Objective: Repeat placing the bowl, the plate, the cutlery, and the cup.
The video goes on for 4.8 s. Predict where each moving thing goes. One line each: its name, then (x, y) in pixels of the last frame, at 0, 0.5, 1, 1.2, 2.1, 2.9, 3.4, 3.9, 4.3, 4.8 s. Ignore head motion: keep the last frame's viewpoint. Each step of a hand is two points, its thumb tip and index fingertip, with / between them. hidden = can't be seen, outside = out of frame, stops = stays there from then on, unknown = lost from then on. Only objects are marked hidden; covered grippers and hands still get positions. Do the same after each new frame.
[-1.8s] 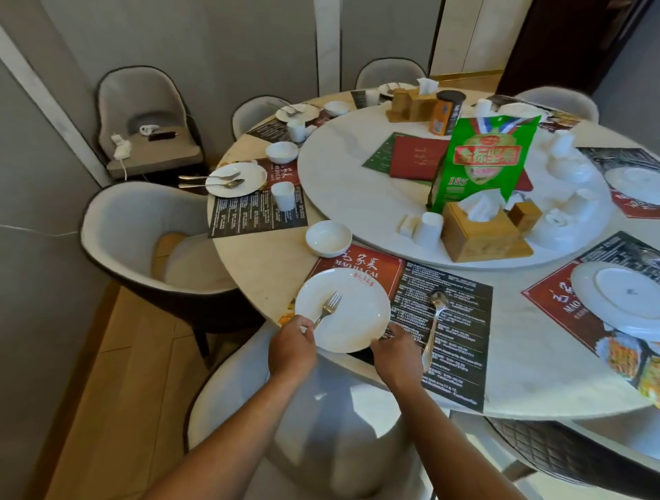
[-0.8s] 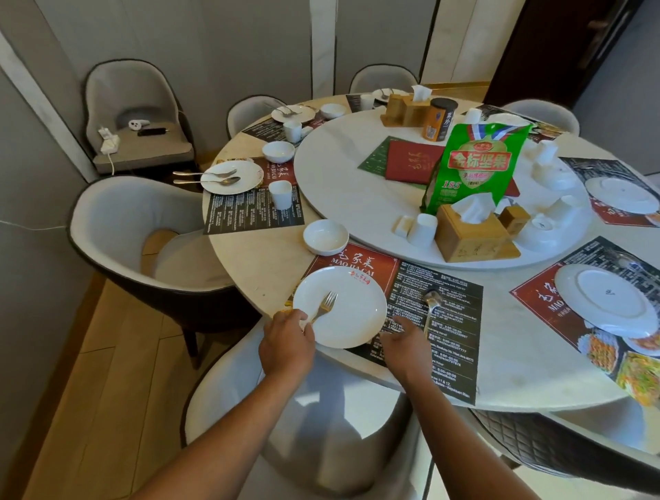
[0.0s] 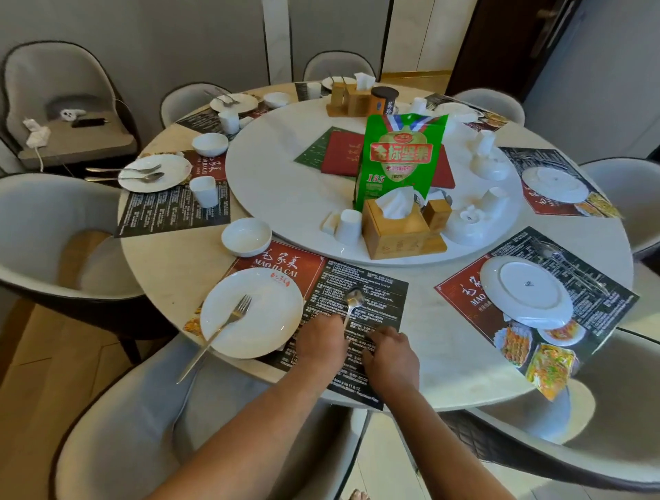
metal spoon: (348, 318) (312, 322) (237, 341) stops
white ceramic chopstick rest: (331, 223) (331, 223) (331, 223) (331, 223) (331, 223) (331, 223) (331, 223) (327, 225) (322, 232) (330, 274)
left hand: (346, 334)/(338, 331) (302, 330)/(300, 334) (218, 360)/(230, 359) (219, 361)/(230, 362) (271, 322)/(263, 305) (331, 260)/(325, 256) (328, 227)/(331, 204) (327, 234)/(319, 228) (313, 239)/(310, 230) (311, 280)/(327, 264)
right hand: (368, 347)/(367, 334) (344, 332)/(342, 333) (285, 338)/(291, 326) (285, 340)/(291, 325) (313, 316)/(318, 307) (358, 285)/(363, 271) (354, 290)/(356, 285) (356, 293)/(358, 287) (357, 290)/(356, 284) (360, 291)/(362, 279)

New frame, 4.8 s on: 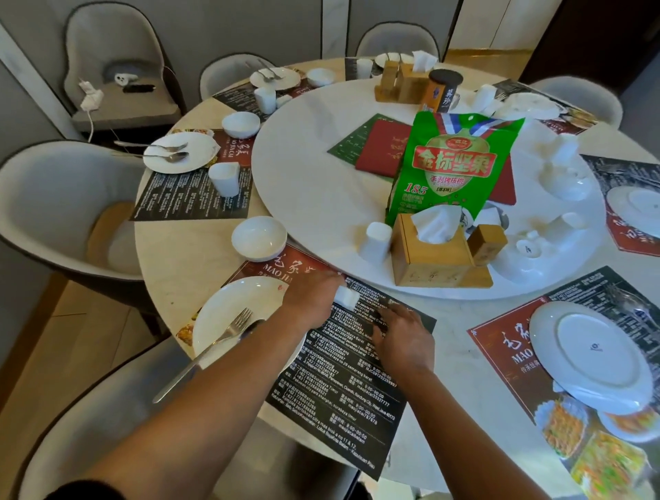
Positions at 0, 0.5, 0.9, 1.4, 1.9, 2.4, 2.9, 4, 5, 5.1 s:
small white cup: (375, 241) (375, 241) (375, 241) (375, 240) (360, 243) (392, 309) (382, 305) stops
left hand: (321, 301)/(343, 284) (325, 300)/(349, 278) (341, 321)/(325, 301) (346, 319)/(324, 299) (344, 330)/(330, 310) (352, 351)/(339, 320) (353, 351)/(341, 321) (381, 388)/(370, 344) (547, 339)/(540, 299) (547, 321)/(549, 283)
right hand: (376, 323)/(381, 307) (379, 326)/(382, 310) (377, 290)/(375, 279) (375, 243)/(368, 233) (355, 262)/(375, 230) (376, 318)/(405, 294) (363, 317)/(394, 290) (410, 380)/(414, 349) (577, 338)/(576, 314) (580, 321)/(576, 300)

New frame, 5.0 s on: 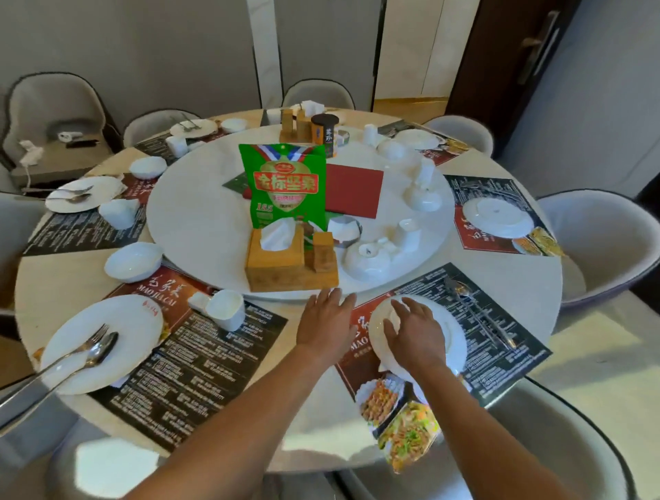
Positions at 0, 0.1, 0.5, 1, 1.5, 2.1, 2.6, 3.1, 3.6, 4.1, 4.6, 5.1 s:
small white bowl: (367, 260) (367, 260) (370, 256) (373, 270) (341, 312) stops
white plate with red logo: (418, 337) (418, 337) (418, 337) (418, 337) (418, 337) (418, 337) (418, 337) (418, 337) (418, 337) (420, 336) (448, 328) (433, 352)
left hand: (357, 320)/(353, 287) (364, 306)/(365, 274) (364, 275)/(378, 249) (372, 279)/(379, 262) (316, 315)/(317, 302) (322, 328)/(311, 315) (320, 320)/(309, 309) (360, 323)/(354, 298) (419, 379)/(408, 330) (406, 376)/(410, 333) (411, 347)/(423, 321) (407, 310)/(396, 304)
right hand: (387, 318)/(395, 299) (394, 304)/(399, 289) (399, 293)/(393, 273) (399, 295)/(399, 276) (385, 340)/(395, 320) (385, 342)/(396, 317) (384, 344)/(395, 316) (410, 345)/(411, 331) (444, 337)/(460, 347) (439, 338)/(455, 345) (495, 305)/(480, 329) (482, 338)/(474, 343)

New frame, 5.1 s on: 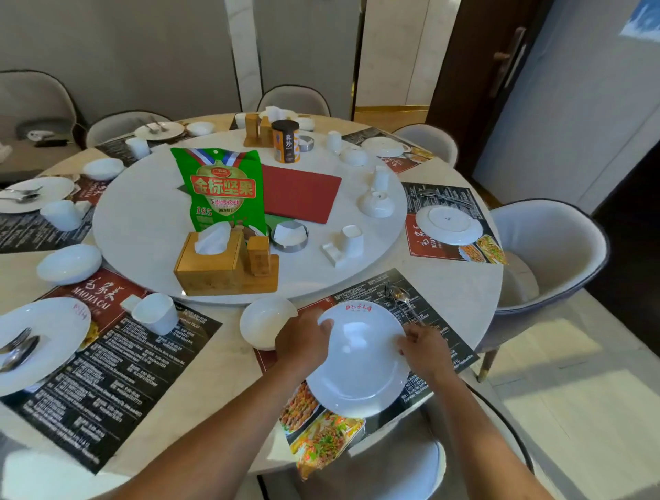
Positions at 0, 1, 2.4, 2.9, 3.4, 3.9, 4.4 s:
metal fork: (398, 307) (398, 307) (398, 307) (410, 307) (408, 309) (371, 380) (381, 409)
left hand: (329, 316)/(323, 310) (307, 361)/(315, 351) (358, 347)/(345, 336) (424, 318)/(413, 323) (408, 324)/(408, 330) (363, 391)/(372, 398) (371, 420)/(376, 426)
right hand: (404, 344)/(396, 349) (395, 352)/(389, 338) (420, 344)/(410, 329) (448, 333)/(436, 322) (445, 322)/(438, 315) (403, 366)/(394, 350) (403, 367)/(395, 354)

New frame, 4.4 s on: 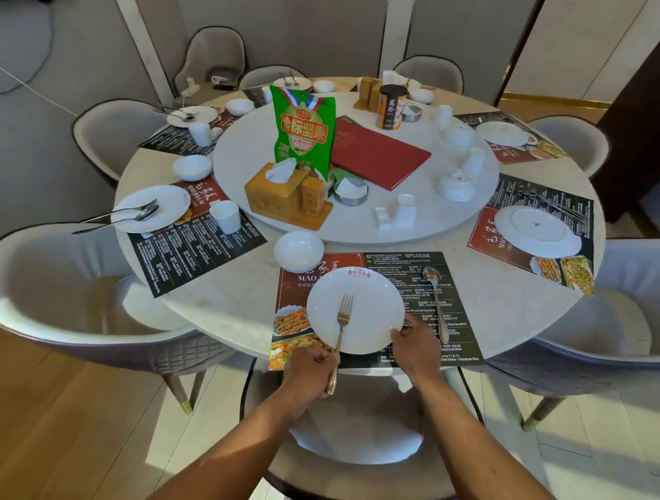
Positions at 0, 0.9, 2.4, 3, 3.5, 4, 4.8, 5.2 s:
metal fork: (339, 339) (357, 320) (357, 320) (357, 320) (353, 324) (348, 342) stops
metal spoon: (438, 303) (438, 303) (367, 336) (374, 342) stops
left hand: (338, 354)/(340, 361) (385, 310)/(375, 308) (367, 343)/(373, 352) (373, 345)/(363, 353) (358, 346)/(351, 339) (347, 353)/(336, 358) (350, 363)/(339, 366) (343, 361)/(336, 364)
right hand: (393, 332)/(393, 319) (438, 310)/(438, 307) (398, 329)/(394, 317) (397, 331)/(392, 318) (396, 331)/(393, 317) (392, 336)/(390, 316) (367, 348)/(396, 332) (365, 345)/(368, 326)

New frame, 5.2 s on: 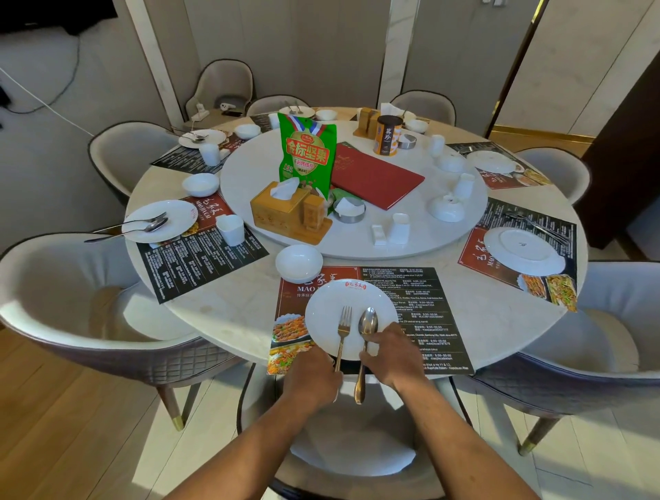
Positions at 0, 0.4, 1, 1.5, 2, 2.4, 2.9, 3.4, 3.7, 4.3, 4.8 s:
metal fork: (340, 347) (339, 348) (338, 332) stops
white ceramic chopstick rest: (378, 235) (378, 235) (378, 235) (378, 235) (378, 235) (375, 237) (392, 272) (389, 274) (399, 274) stops
small white cup: (399, 229) (399, 229) (399, 229) (399, 229) (399, 229) (399, 229) (399, 229) (399, 229) (395, 231) (416, 244) (420, 271)
left hand: (339, 366)/(332, 369) (340, 367)/(335, 372) (341, 337)/(327, 337) (379, 282)/(367, 270) (374, 265)/(364, 244) (362, 276)/(360, 245) (383, 284)/(369, 274) (387, 285)/(371, 276) (388, 260)/(376, 248) (387, 254)/(379, 247) (396, 283)/(387, 267)
right hand: (360, 351)/(363, 334) (362, 348)/(365, 328) (376, 329)/(381, 312) (403, 269)/(390, 253) (391, 254)/(376, 238) (390, 239)/(377, 239) (394, 272)/(387, 260) (392, 261)/(391, 254) (404, 233)/(394, 205) (418, 242)/(420, 238) (424, 283)/(429, 259)

